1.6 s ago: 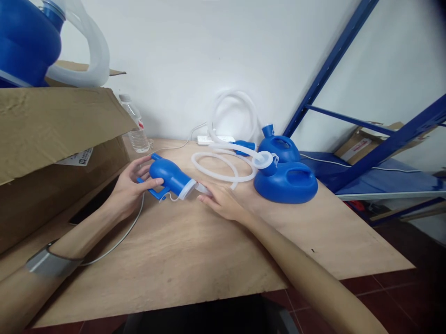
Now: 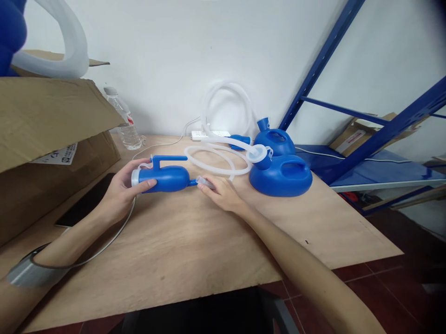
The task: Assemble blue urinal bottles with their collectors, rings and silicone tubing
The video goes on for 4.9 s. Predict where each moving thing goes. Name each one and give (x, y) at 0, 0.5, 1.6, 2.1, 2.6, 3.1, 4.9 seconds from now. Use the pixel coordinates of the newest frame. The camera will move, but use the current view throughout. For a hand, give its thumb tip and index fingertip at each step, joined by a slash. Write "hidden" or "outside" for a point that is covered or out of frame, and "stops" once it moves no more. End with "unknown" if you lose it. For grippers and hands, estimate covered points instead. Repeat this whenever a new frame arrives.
blue urinal collector with handle: (164, 178) (161, 177) (169, 192) (174, 194) (170, 197) (169, 195) (175, 197)
left hand: (157, 178)/(152, 164) (153, 173)/(144, 160) (168, 205)/(158, 181) (159, 202)/(163, 192) (168, 209)/(159, 189) (169, 200)/(162, 189) (174, 209)/(166, 187)
right hand: (199, 184)/(200, 186) (196, 193)/(197, 191) (205, 190)/(208, 191) (206, 192)/(207, 191) (205, 194)/(207, 194) (201, 195)/(204, 194) unknown

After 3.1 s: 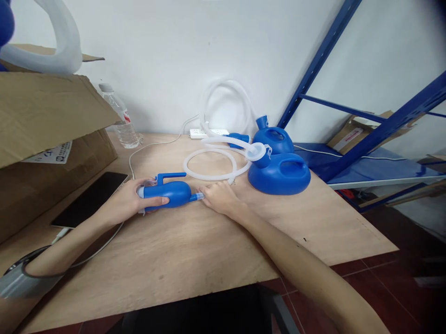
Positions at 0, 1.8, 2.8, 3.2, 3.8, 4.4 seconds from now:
blue urinal collector with handle: (167, 194) (174, 196) (167, 183) (168, 187) (176, 203) (173, 196)
left hand: (168, 199)/(160, 188) (173, 208)/(164, 186) (169, 196)/(156, 177) (165, 191)/(158, 179) (165, 213)/(168, 196) (168, 206)/(164, 189)

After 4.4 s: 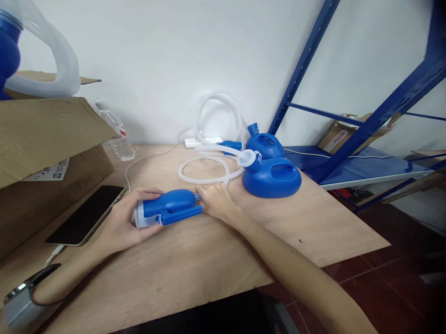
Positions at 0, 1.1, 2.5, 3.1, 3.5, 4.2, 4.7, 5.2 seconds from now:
blue urinal collector with handle: (169, 206) (166, 209) (136, 181) (146, 186) (143, 185) (148, 190) (154, 201) (160, 205)
left hand: (163, 216)/(159, 199) (165, 219)/(164, 200) (139, 183)/(130, 181) (148, 194)/(142, 181) (147, 193)/(140, 180) (149, 199)/(142, 184) (148, 210)/(148, 189) (151, 215)/(156, 195)
right hand: (198, 197)/(198, 195) (195, 207)/(197, 205) (215, 168)/(213, 167) (224, 162)/(220, 169) (219, 163)/(218, 170) (212, 165)/(207, 181) (200, 176)/(205, 196) (190, 184)/(194, 201)

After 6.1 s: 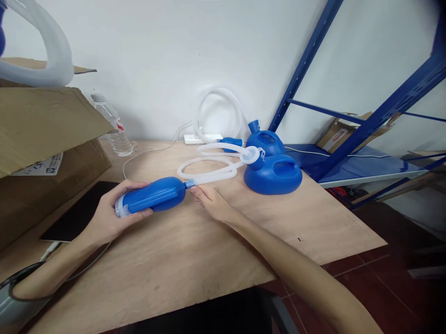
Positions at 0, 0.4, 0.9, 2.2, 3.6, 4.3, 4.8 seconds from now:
blue urinal collector with handle: (154, 197) (155, 192) (155, 192) (157, 195) (161, 190) (160, 189) (162, 196)
left hand: (153, 207)/(149, 189) (155, 203)/(149, 184) (155, 203)/(149, 184) (156, 207)/(151, 184) (160, 203)/(154, 185) (159, 199)/(148, 178) (159, 204)/(156, 187)
right hand: (190, 185)/(198, 199) (191, 180)/(191, 187) (190, 179)/(187, 187) (187, 182)/(185, 195) (194, 177)/(190, 189) (189, 180)/(186, 186) (179, 217)/(178, 208)

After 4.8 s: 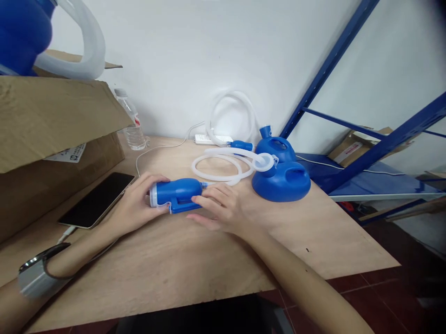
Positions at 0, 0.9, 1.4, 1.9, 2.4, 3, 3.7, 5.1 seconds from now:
blue urinal collector with handle: (176, 193) (167, 184) (166, 183) (167, 183) (169, 182) (184, 193) stops
translucent silicone tubing with cap: (222, 165) (214, 167) (214, 167) (214, 167) (213, 164) (240, 165) (230, 176) (220, 168)
blue urinal bottle: (282, 181) (273, 183) (269, 184) (270, 184) (269, 181) (273, 183) stops
left hand: (171, 201)/(169, 183) (144, 192)/(161, 171) (147, 186)/(154, 168) (146, 189)/(155, 166) (150, 196)/(169, 169) (239, 176)/(248, 151) (249, 175)/(246, 153) (225, 201)/(228, 184)

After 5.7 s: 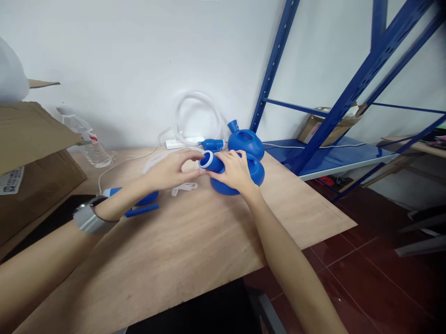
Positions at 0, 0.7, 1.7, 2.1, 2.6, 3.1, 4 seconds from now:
blue urinal bottle: (237, 173) (234, 175) (235, 174) (240, 171) stops
white plastic ring: (206, 160) (208, 163) (193, 150) (213, 184) (216, 192) (211, 193) (211, 193)
left hand: (206, 172)/(207, 159) (213, 165)/(200, 168) (203, 156)/(190, 163) (209, 193)/(205, 196) (211, 197)/(213, 199) (135, 203)/(129, 182) (131, 206)/(120, 196)
right hand: (205, 170)/(212, 158) (204, 172)/(207, 161) (204, 173)/(206, 158) (212, 168)/(218, 156) (215, 164)/(221, 148) (162, 205)/(157, 186) (169, 197)/(164, 191)

